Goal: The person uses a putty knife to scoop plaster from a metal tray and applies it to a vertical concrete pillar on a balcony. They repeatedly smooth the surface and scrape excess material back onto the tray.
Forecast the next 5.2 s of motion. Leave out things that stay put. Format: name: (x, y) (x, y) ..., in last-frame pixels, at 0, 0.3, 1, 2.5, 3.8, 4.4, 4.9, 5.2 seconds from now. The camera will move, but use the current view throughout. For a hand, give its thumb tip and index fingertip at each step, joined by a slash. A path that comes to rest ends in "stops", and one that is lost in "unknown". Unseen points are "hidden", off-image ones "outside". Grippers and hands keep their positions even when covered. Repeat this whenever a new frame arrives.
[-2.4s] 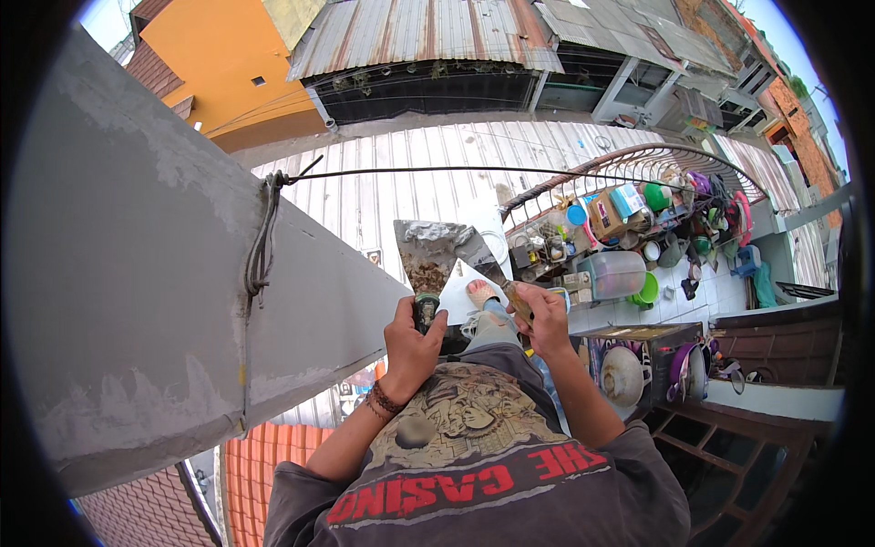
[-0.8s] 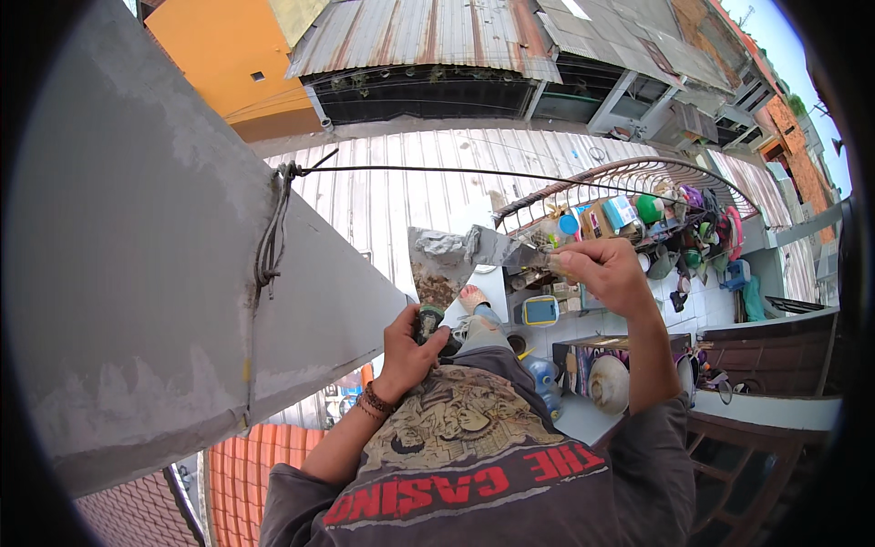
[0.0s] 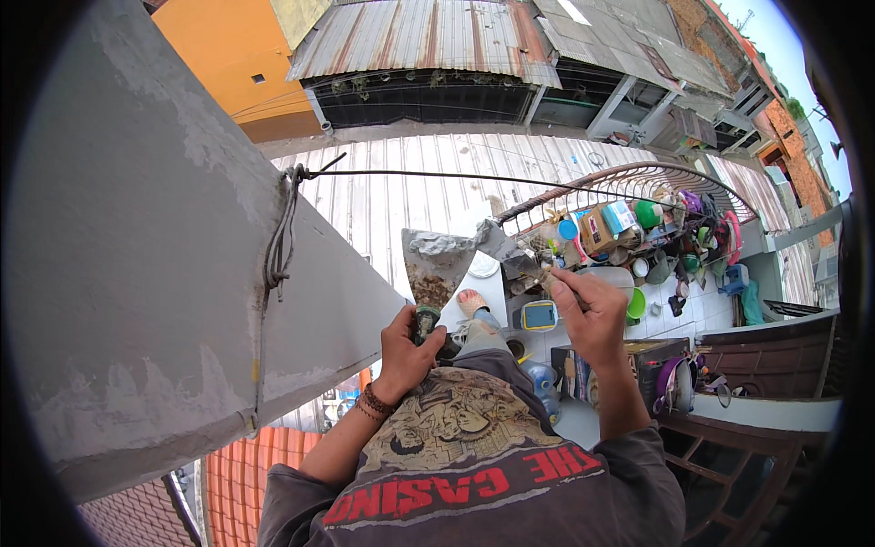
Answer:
wide scraper with green-black handle: (432, 284) (433, 284) (431, 284) (467, 344) (231, 505) (285, 464) (280, 454) (276, 452)
narrow putty knife with wooden handle: (526, 263) (524, 267) (522, 263) (435, 284) (354, 277) (342, 275) (332, 314) (336, 268)
left hand: (444, 327)/(433, 321) (444, 326)/(434, 320) (446, 327)/(435, 322) (450, 405)/(442, 379) (262, 525)/(253, 519) (300, 461)/(301, 464) (292, 448)/(292, 450) (286, 446)/(283, 445)
right hand: (557, 286)/(557, 268) (548, 291)/(548, 272) (544, 290)/(547, 272) (486, 302)/(464, 302) (371, 319)/(359, 288) (361, 321)/(356, 287) (351, 367)/(348, 322) (355, 315)/(348, 286)

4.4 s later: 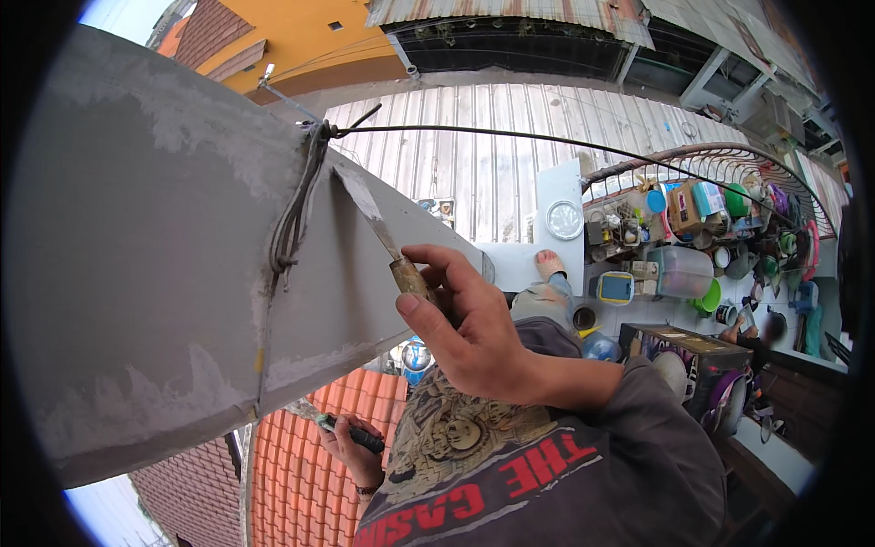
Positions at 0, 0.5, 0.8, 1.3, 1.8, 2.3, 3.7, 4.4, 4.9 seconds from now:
wide scraper with green-black handle: (323, 418) (321, 407) (317, 404) (325, 401) (326, 403) (323, 402) (341, 403) (343, 401) (327, 409)
narrow putty knife with wooden handle: (390, 246) (373, 291) (382, 239) (406, 263) (383, 286) (375, 274) (397, 292) (394, 257) (414, 285)
left hand: (338, 417)/(339, 420) (334, 403)/(334, 404) (329, 399)/(327, 398) (328, 393)/(330, 393) (329, 394)/(327, 393) (327, 392)/(325, 390) (327, 386)/(322, 380) (328, 384)/(327, 378) (334, 400)/(331, 400)
right hand: (405, 302)/(407, 259) (386, 353)/(392, 300) (397, 296)/(396, 258) (416, 324)/(417, 282) (395, 341)/(401, 296) (382, 337)/(391, 285) (404, 342)/(412, 299) (397, 317)/(410, 277) (441, 323)/(421, 294)

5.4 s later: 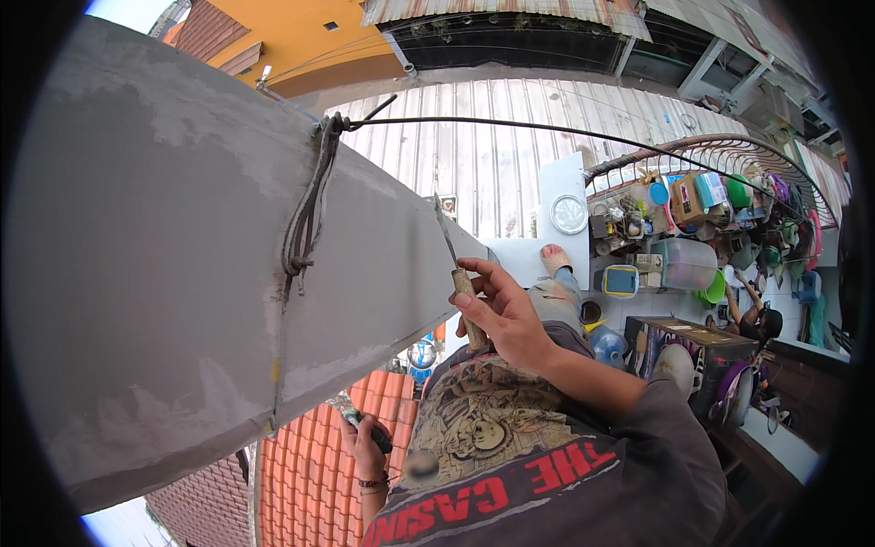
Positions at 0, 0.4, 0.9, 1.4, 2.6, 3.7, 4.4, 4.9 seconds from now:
narrow putty knife with wooden handle: (457, 267) (409, 270) (441, 261) (436, 271) (433, 287) (418, 274) (430, 285) (445, 291)
left hand: (367, 417)/(361, 411) (368, 413)/(363, 407) (363, 410)/(359, 408) (363, 412)/(360, 411) (362, 413)/(360, 414) (362, 414)/(358, 411) (358, 418)/(356, 417) (362, 445)/(359, 438)
right hand: (461, 297)/(458, 265) (403, 315)/(409, 267) (445, 307)/(441, 263) (440, 320)/(436, 272) (442, 327)/(438, 285) (419, 319)/(417, 277) (441, 323)/(434, 283) (454, 316)/(447, 282)

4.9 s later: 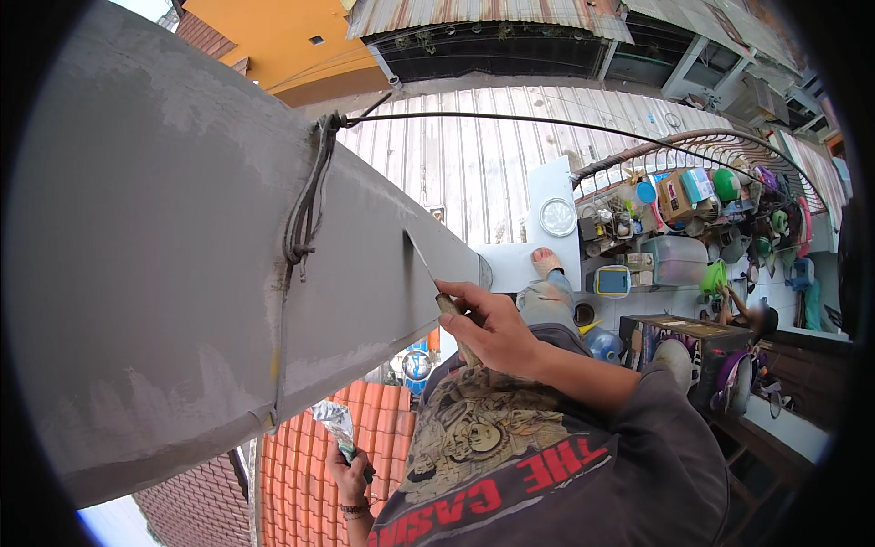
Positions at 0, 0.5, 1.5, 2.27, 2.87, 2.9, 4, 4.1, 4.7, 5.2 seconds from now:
wide scraper with green-black handle: (340, 435) (407, 395) (533, 333) (523, 352) (518, 330) (517, 332) (515, 312) (513, 318) (493, 317) (510, 306)
narrow putty knife with wooden handle: (437, 290) (536, 282) (631, 301) (617, 329) (605, 301) (599, 304) (628, 293) (618, 297) (583, 310) (612, 283)
left hand: (361, 453)/(357, 446) (400, 428)/(395, 419) (498, 371)/(493, 355) (495, 381)/(491, 362) (487, 368)/(494, 347) (486, 368)/(493, 347) (493, 346)/(483, 331) (489, 347)/(484, 331) (476, 348)/(489, 330) (491, 345)/(486, 332)
right hand: (448, 315)/(439, 281) (565, 299)/(534, 281) (651, 276)/(654, 295) (637, 290)/(649, 307) (604, 330)/(612, 304) (600, 330)/(610, 303) (640, 309)/(619, 304) (633, 307)/(612, 310) (606, 316)/(603, 322) (627, 301)/(620, 300)

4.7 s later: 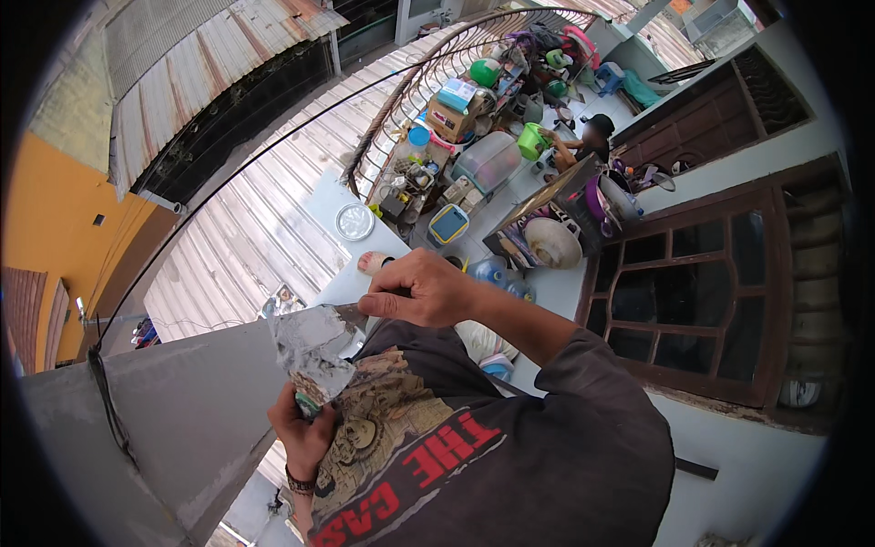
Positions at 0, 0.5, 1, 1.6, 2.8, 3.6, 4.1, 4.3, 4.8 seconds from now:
wide scraper with green-black handle: (312, 369) (315, 352) (330, 344) (330, 353) (297, 327) (291, 313) (289, 300) (282, 300) (278, 303)
narrow putty knife with wooden handle: (350, 315) (358, 272) (342, 283) (388, 257) (400, 295) (369, 282) (343, 288) (332, 286) (328, 287)
left hand: (322, 401)/(318, 382) (328, 390)/(316, 385) (339, 390)/(321, 386) (338, 395)/(326, 380) (310, 373)/(290, 365) (309, 363)/(289, 356) (320, 349)/(297, 337) (319, 343)/(303, 335) (316, 341)/(301, 336)
right hand: (367, 305)/(385, 303) (375, 276)/(383, 274) (357, 281)/(356, 298) (410, 266)/(407, 289) (425, 299)/(426, 299) (402, 297)/(383, 264) (380, 328)/(358, 284) (373, 326)/(349, 275) (368, 325)/(346, 283)

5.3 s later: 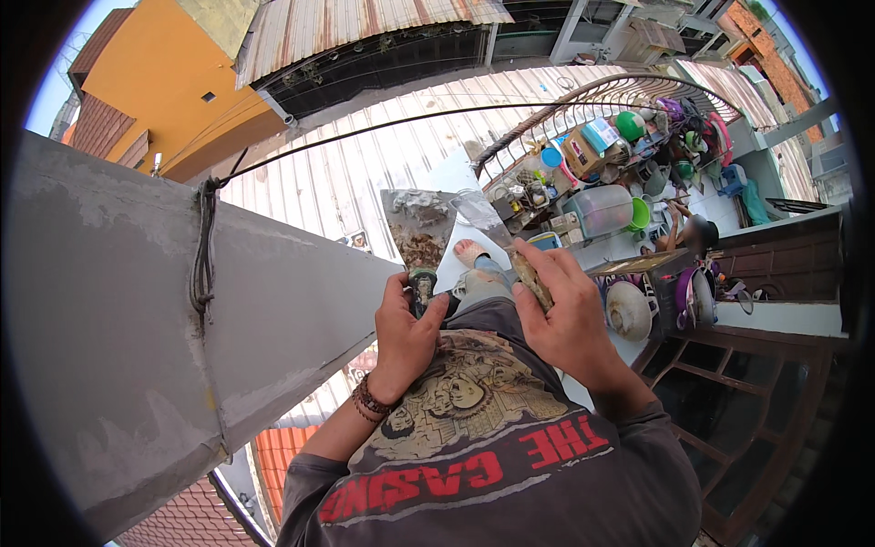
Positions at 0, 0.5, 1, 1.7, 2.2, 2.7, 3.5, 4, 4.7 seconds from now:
wide scraper with green-black handle: (421, 243) (406, 241) (403, 243) (406, 240) (413, 245) (409, 248) stops
narrow putty knife with wooden handle: (507, 246) (468, 258) (459, 242) (465, 248) (479, 246) (464, 260) (450, 260) (455, 262) (451, 269)
right hand: (520, 291)/(518, 244) (483, 304)/(483, 260) (462, 303)/(474, 252) (478, 297)/(480, 253) (491, 291)/(488, 249) (485, 297)/(477, 252) (475, 308)/(464, 264) (476, 314)/(468, 266) (477, 316)/(464, 272)

